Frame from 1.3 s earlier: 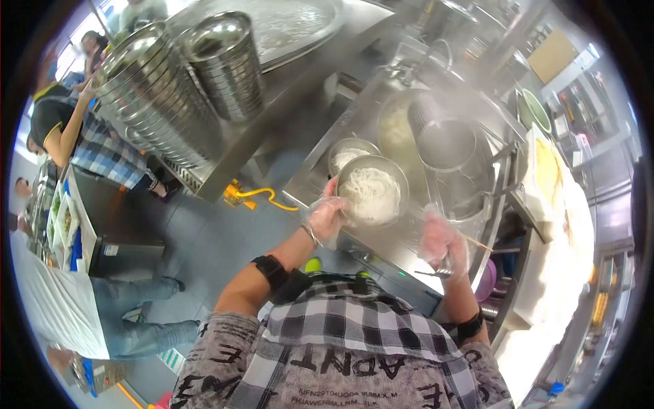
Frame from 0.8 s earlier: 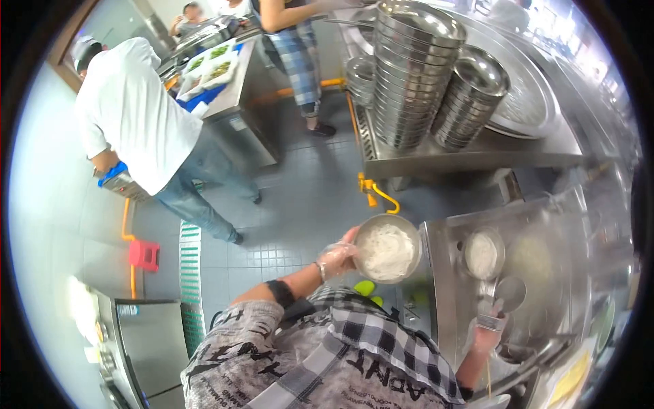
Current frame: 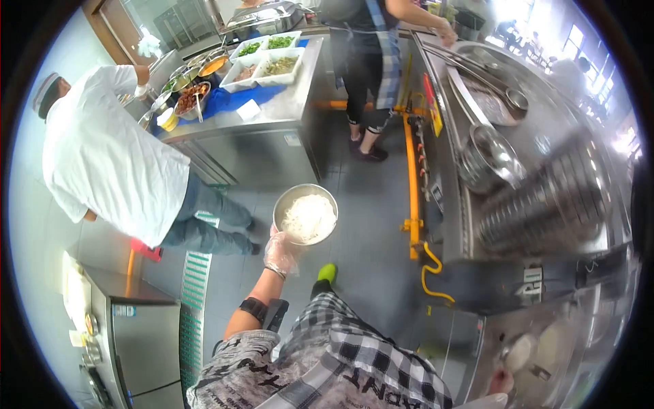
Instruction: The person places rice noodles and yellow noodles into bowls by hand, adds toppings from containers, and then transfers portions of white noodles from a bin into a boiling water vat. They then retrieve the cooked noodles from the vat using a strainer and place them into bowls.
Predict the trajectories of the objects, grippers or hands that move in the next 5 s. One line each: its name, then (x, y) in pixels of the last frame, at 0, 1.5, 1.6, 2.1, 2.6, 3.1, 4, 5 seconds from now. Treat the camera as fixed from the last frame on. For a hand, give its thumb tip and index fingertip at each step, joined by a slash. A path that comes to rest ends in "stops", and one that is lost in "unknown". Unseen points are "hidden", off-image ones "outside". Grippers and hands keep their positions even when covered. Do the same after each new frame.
steel bowl of white noodles: (306, 215) (271, 95) stops
steel bowl of white noodles: (520, 352) (254, 162) (276, 168) (404, 373) outside outside (500, 378) (518, 338)
left hand: (293, 237)/(287, 215) (244, 182)/(241, 170) (261, 184)/(261, 169) (379, 352)/(410, 332) outside outside (472, 384)/(480, 377) (515, 407)/(517, 399)
right hand: (504, 371)/(500, 372) (292, 155)/(299, 156) (305, 175)/(314, 174) (390, 393)/(398, 382) outside outside outside unknown

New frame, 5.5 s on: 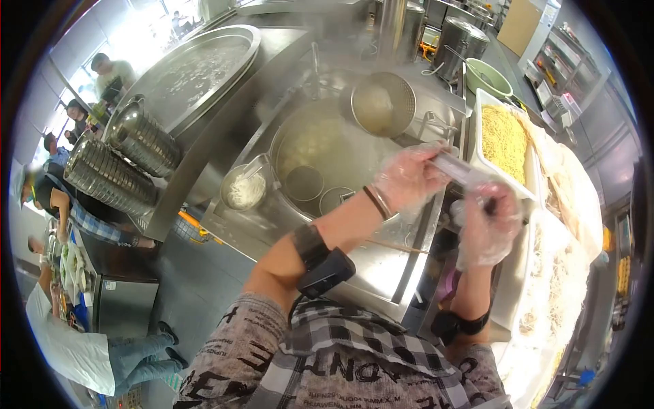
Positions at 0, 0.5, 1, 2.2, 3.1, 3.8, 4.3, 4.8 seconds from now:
steel bowl: hidden hidden (79, 153) (261, 208) (277, 231) (241, 237) stops
steel noodle strainer basket: (383, 104) (318, 104) (295, 67) (298, 133) (388, 146) (378, 182) (380, 182) hidden
steel noodle strainer basket: (392, 158) (392, 158) (392, 158) (392, 158) (392, 158) (392, 158) (393, 157) (386, 105)
left hand: (425, 148)/(446, 146) (284, 148)/(282, 141) (74, 173)/(73, 175) (242, 226)/(244, 210) (261, 254)/(261, 229) (234, 257)/(230, 247) (211, 263)/(202, 258) (340, 154)/(358, 158)
right hand: (471, 196)/(478, 189) (378, 179)/(354, 168) (340, 190)/(337, 181) (332, 252)/(333, 241) (413, 255)/(410, 248) (436, 178)/(435, 173) (428, 113)/(422, 107) (471, 99)/(474, 92)

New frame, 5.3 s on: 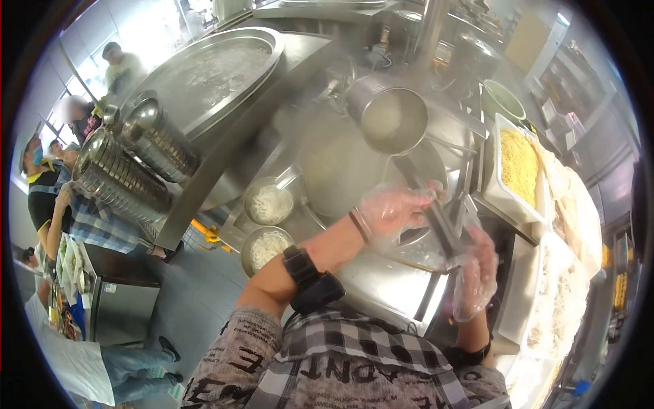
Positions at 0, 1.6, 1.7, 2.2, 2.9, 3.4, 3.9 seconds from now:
steel bowl: hidden (176, 163) (259, 194) (382, 179) (351, 216) (279, 320) (246, 323)
steel noodle strainer basket: (388, 115) (400, 156) (403, 151) (390, 107) (424, 105) (415, 185) hidden
left hand: (426, 189)/(439, 183) (165, 203)/(165, 191) (219, 220)/(225, 216) (359, 210)/(363, 182) (324, 235)/(320, 212) (272, 345)/(255, 323) (241, 351)/(235, 335)
right hand: (462, 256)/(464, 244) (414, 231)/(418, 246) (417, 227)/(421, 243) (415, 236)/(422, 220) (496, 180)/(490, 181) (474, 166)/(479, 166) (371, 241)/(365, 234)

